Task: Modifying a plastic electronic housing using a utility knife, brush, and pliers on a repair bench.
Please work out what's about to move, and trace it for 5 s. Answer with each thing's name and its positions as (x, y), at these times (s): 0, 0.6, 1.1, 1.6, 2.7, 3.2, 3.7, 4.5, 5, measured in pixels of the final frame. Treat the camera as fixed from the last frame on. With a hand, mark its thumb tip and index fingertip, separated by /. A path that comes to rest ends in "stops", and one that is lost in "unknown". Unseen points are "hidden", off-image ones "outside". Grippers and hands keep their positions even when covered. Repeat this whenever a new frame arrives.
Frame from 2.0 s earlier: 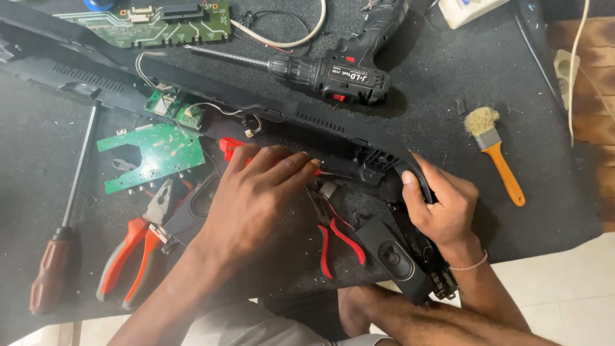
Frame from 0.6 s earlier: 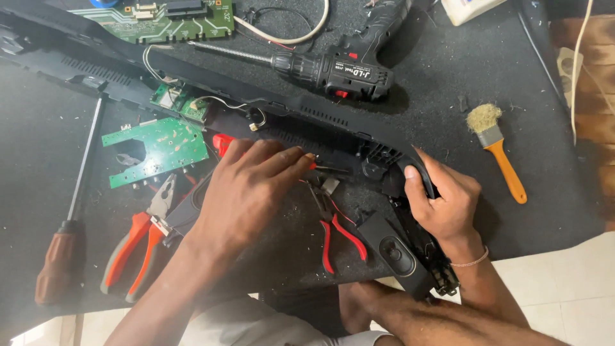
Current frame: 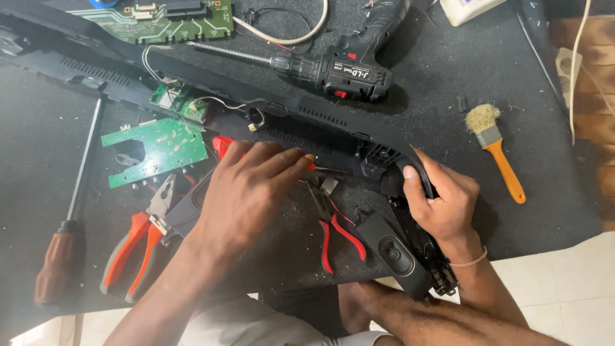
long black plastic housing: (209, 104) (209, 103) (210, 104) (210, 104) (226, 102) (214, 91) (230, 89) (216, 84) (216, 84)
red utility knife: (276, 157) (279, 158) (278, 157) (280, 162) (254, 166) hidden hidden (289, 224) (284, 219)
left hand: (297, 183)/(310, 157) (300, 182)/(313, 159) (299, 178)/(312, 156) (301, 185)/(312, 162) (270, 187)/(275, 161) unknown
right hand: (412, 168)/(412, 150) (412, 168)/(413, 148) (410, 170)/(413, 149) (411, 169)/(413, 149) (415, 174)/(413, 153) (418, 168)/(415, 153) (408, 197)/(427, 164) (340, 199)/(335, 198) (384, 194)/(384, 207)

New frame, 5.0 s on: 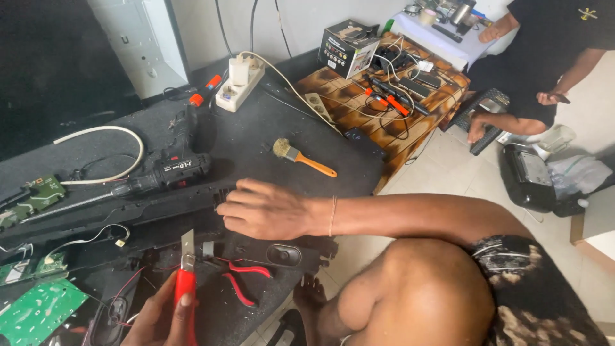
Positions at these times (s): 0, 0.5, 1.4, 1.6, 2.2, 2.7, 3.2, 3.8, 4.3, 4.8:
long black plastic housing: (72, 240) (72, 240) (72, 240) (72, 240) (72, 240) (72, 240) (72, 240) (72, 240) (72, 240) (61, 253)
red utility knife: (185, 290) (192, 283) (179, 292) (184, 287) (189, 286) (193, 310) stops
orange-handled brush: (303, 159) (303, 159) (303, 159) (303, 159) (303, 159) (303, 159) (298, 161) (290, 157) (181, 250) (204, 217)
left hand: (188, 293)/(178, 272) (194, 291)/(184, 271) (181, 296)/(172, 273) (185, 293)/(178, 270) (195, 294)/(179, 273) outside/(139, 329) outside (227, 329)/(211, 311) (200, 260)/(184, 245) (209, 228)/(213, 218)
right hand: (226, 214)/(237, 223) (254, 221)/(267, 233) (259, 196)/(257, 195) (267, 182)/(262, 181) (285, 197)/(279, 190) (288, 200)/(282, 188) (283, 178)/(287, 176) (285, 183)/(277, 184) (250, 235)/(249, 232) (261, 202)/(266, 195)

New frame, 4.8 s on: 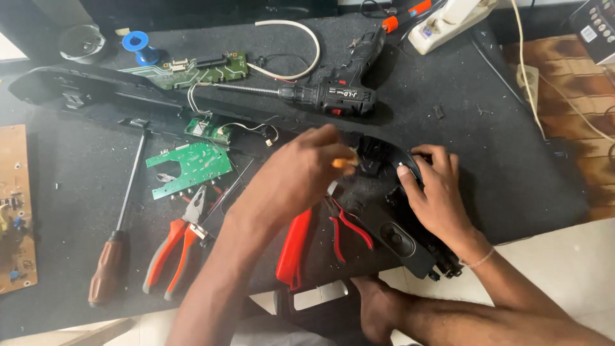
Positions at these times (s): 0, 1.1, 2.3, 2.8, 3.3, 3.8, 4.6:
orange-handled brush: (342, 161) (333, 157) (301, 169) (311, 157) (343, 173) (302, 165) (330, 185)
left hand: (342, 176)/(351, 169) (331, 181)/(347, 163) (312, 183)/(311, 173) (322, 174)/(316, 161) (350, 188)/(344, 174) (320, 182)/(320, 170) (333, 199)/(332, 182)
right hand: (398, 173)/(406, 168) (407, 167)/(403, 162) stops

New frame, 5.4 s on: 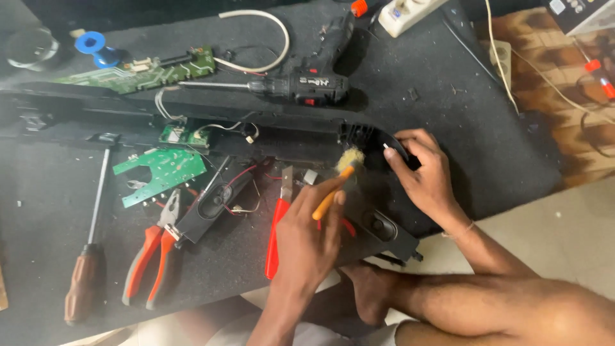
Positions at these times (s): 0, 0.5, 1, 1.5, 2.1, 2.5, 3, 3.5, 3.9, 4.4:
orange-handled brush: (336, 185) (192, 268) (230, 230) (333, 176) (377, 177) (223, 231) (239, 226) (238, 237) (249, 234) (222, 248)
black rectangular speaker: (381, 226) (381, 226) (381, 226) (381, 226) (381, 226) (381, 226) (379, 222) (397, 185) (402, 185) (402, 185)
left hand: (342, 194)/(344, 178) (201, 295)/(207, 263) (209, 258)/(221, 229) (335, 196)/(338, 178) (373, 195)/(374, 176) (202, 250)/(213, 230) (220, 249)/(227, 230) (218, 255)/(226, 239) (218, 261)/(238, 239) (184, 287)/(203, 269)
right hand: (388, 146)/(393, 154) (388, 147)/(392, 149) (387, 149)/(390, 146) (392, 147)/(389, 143) (406, 145)/(393, 145) (425, 153)/(424, 136) (377, 245)/(360, 189) (395, 196)/(389, 172) (433, 179)/(426, 164) (436, 165)/(425, 164)

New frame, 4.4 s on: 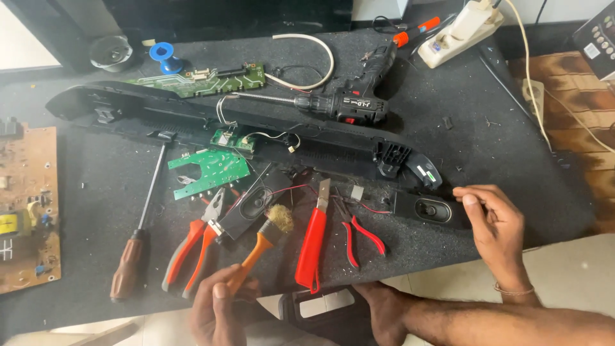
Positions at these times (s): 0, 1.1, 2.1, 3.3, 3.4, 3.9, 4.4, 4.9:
red utility knife: (314, 236) (314, 236) (364, 229) (373, 207) (358, 205) (370, 214) (374, 217) (366, 222)
left hand: (222, 283)/(238, 269) (270, 261)/(267, 248) (367, 249)/(357, 216) (375, 213)/(370, 190) (366, 213)/(363, 192) (371, 224)/(372, 207) (376, 228)/(373, 208) (369, 230)/(365, 207)
right hand: (468, 195)/(456, 194) (463, 162)/(450, 165) (440, 180)/(427, 156) (439, 185)/(431, 160) (440, 186)/(431, 160) (441, 187)/(432, 160) (441, 191)/(431, 165) (439, 193)/(431, 167)

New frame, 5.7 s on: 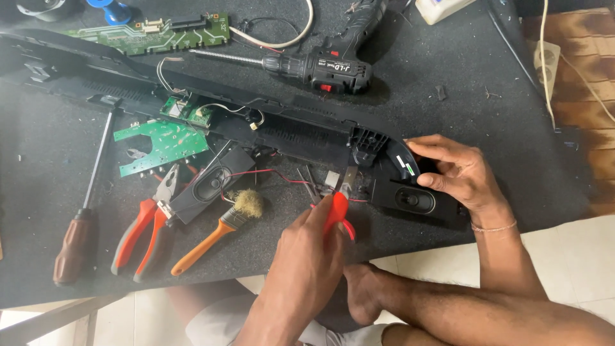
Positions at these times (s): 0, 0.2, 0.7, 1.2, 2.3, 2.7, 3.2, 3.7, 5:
long black plastic housing: (202, 106) (202, 106) (200, 99) (198, 99) (198, 102) (195, 101) (182, 122) (186, 127) (191, 120)
red utility knife: (335, 213) (333, 211) (325, 206) (335, 201) (339, 203) (305, 215) (321, 251) (332, 252) (336, 242)
left hand: (335, 233)/(340, 221) (330, 232)/(338, 210) (324, 223)/(332, 199) (331, 214)/(339, 203) (335, 213)/(342, 193) (308, 227)/(306, 192) (323, 273)/(321, 226) (333, 279)/(327, 229) (339, 271)/(350, 222)
right hand: (419, 180)/(411, 147) (415, 181)/(409, 144) (413, 163)/(409, 151) (407, 172)/(406, 151) (407, 173)/(407, 155) (400, 170)/(397, 154) (399, 199)/(399, 187) (389, 212)/(392, 192) (389, 214)/(394, 201)

